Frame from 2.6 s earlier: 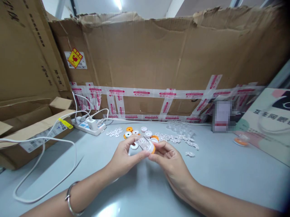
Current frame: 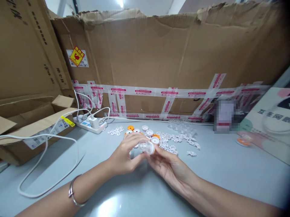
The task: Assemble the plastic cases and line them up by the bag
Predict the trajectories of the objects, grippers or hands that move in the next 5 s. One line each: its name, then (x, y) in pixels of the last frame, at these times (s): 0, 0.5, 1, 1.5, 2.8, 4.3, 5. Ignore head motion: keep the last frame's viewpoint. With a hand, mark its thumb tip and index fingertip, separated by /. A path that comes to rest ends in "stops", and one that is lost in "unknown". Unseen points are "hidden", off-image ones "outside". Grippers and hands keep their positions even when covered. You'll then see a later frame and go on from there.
clear-topped orange and white plastic case: (147, 148) (148, 147) (147, 146) (146, 144) (145, 142) (146, 152) (144, 149)
left hand: (146, 154)/(152, 144) (147, 154)/(150, 144) (149, 151)/(149, 144) (147, 147)/(150, 145) (149, 146)/(149, 145) (148, 159)/(152, 152) (151, 153)/(147, 147)
right hand: (154, 145)/(151, 144) (154, 143)/(151, 143) (154, 144)/(151, 143) (151, 149)/(147, 148) (151, 146)/(144, 144) (150, 150)/(148, 150) (152, 149)/(151, 146)

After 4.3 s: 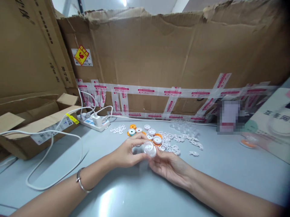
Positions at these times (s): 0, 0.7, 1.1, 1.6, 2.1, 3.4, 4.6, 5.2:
clear-topped orange and white plastic case: (150, 149) (149, 146) (149, 144) (149, 142) (153, 147) (274, 150) (276, 155) (276, 155)
left hand: (151, 157)/(155, 150) (154, 151)/(150, 145) (155, 150)/(146, 147) (154, 153)/(147, 144) (155, 157)/(155, 149) (145, 140)/(147, 134) (123, 132)/(125, 134) (157, 167)/(155, 166)
right hand: (153, 148)/(151, 148) (155, 148)/(154, 145) (155, 146)/(153, 144) (154, 144)/(151, 143) (158, 151)/(155, 142) (265, 146)/(286, 150) (187, 140)/(188, 147) (183, 142)/(184, 148)

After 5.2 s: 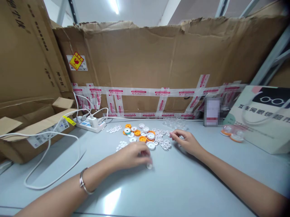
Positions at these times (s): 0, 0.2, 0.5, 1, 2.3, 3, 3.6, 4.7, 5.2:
round white case shell: (131, 135) (131, 135) (131, 135) (128, 133) (148, 162) (147, 161) stops
small white plastic insert: hidden hidden hidden hidden hidden hidden (115, 133) (148, 151) (145, 157)
left hand: (149, 156)/(147, 156) (129, 131)/(131, 132) (126, 131)/(128, 133) (130, 132)/(130, 130) (146, 165)/(152, 150) (104, 142)/(107, 142) (116, 138)/(116, 138) (147, 158)/(147, 161) (145, 159)/(147, 158)
right hand: (171, 134)/(172, 139) (172, 133)/(173, 140) (172, 134)/(173, 140) (172, 133)/(172, 140) (168, 140)/(169, 146) (167, 139)/(169, 146) (166, 139)/(168, 146) (151, 166)/(148, 153) (151, 165)/(146, 156)

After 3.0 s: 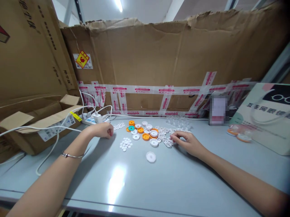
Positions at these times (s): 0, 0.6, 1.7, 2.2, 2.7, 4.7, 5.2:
small white plastic insert: hidden (119, 129) (151, 147) (149, 152) (151, 152) hidden hidden
left hand: (109, 138)/(111, 137) (120, 133)/(120, 134) (150, 154)/(151, 156) (149, 155)/(151, 154) (148, 156)/(152, 154) unknown
right hand: (171, 136)/(173, 142) (170, 136)/(172, 143) (155, 161)/(151, 148) (155, 161)/(150, 152) (155, 158)/(153, 155) (157, 162)/(153, 154) (160, 150)/(156, 147)

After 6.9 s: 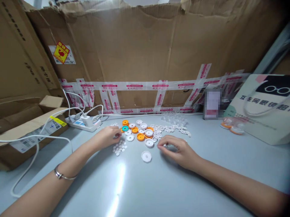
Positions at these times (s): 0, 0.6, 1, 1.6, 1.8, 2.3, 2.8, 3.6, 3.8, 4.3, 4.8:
tiny white round piece: (121, 134) (144, 154) (145, 154) hidden hidden hidden hidden hidden hidden hidden hidden
tiny white round piece: hidden hidden hidden hidden hidden (123, 138) (154, 150) (147, 155) hidden hidden hidden
left hand: (120, 137)/(122, 139) (142, 155)/(144, 158) (141, 157)/(146, 159) (120, 141)/(124, 141) (121, 142)/(124, 143) (122, 140)/(125, 142) (150, 152)/(154, 152) (145, 161)/(146, 154) stops
right hand: (160, 148)/(158, 149) (153, 160)/(147, 160) (153, 161)/(147, 159) (153, 161)/(147, 159) (154, 160)/(147, 159) (155, 156)/(149, 154) (155, 151)/(151, 149) (153, 157)/(148, 158) stops

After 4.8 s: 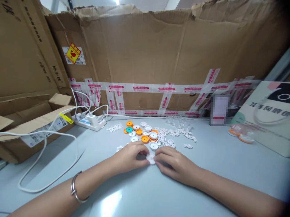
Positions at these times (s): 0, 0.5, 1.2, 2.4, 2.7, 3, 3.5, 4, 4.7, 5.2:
round white case shell: (151, 159) (151, 160) (151, 160) (151, 160) (151, 160) (151, 160) (152, 161) (152, 162) (153, 163) (152, 166)
round orange case cap: (145, 139) (145, 139) (145, 140) (149, 150) (150, 152) (150, 151) (151, 156) (152, 158) stops
left hand: (150, 162)/(150, 157) (132, 133)/(133, 134) (142, 146)/(148, 143) (150, 149)/(147, 150) (151, 153)/(148, 153) (151, 152)/(148, 153) (150, 157)/(150, 159) (148, 159)/(154, 165) (148, 160)/(153, 164) (150, 166)/(154, 160)
right hand: (159, 163)/(154, 162) (162, 154)/(156, 152) (161, 149)/(157, 152) (155, 173)/(154, 157) (154, 168)/(154, 157) (155, 164)/(153, 157) (155, 164)/(152, 157) (155, 165)/(151, 157) (156, 166)/(152, 157) (163, 145)/(161, 144)

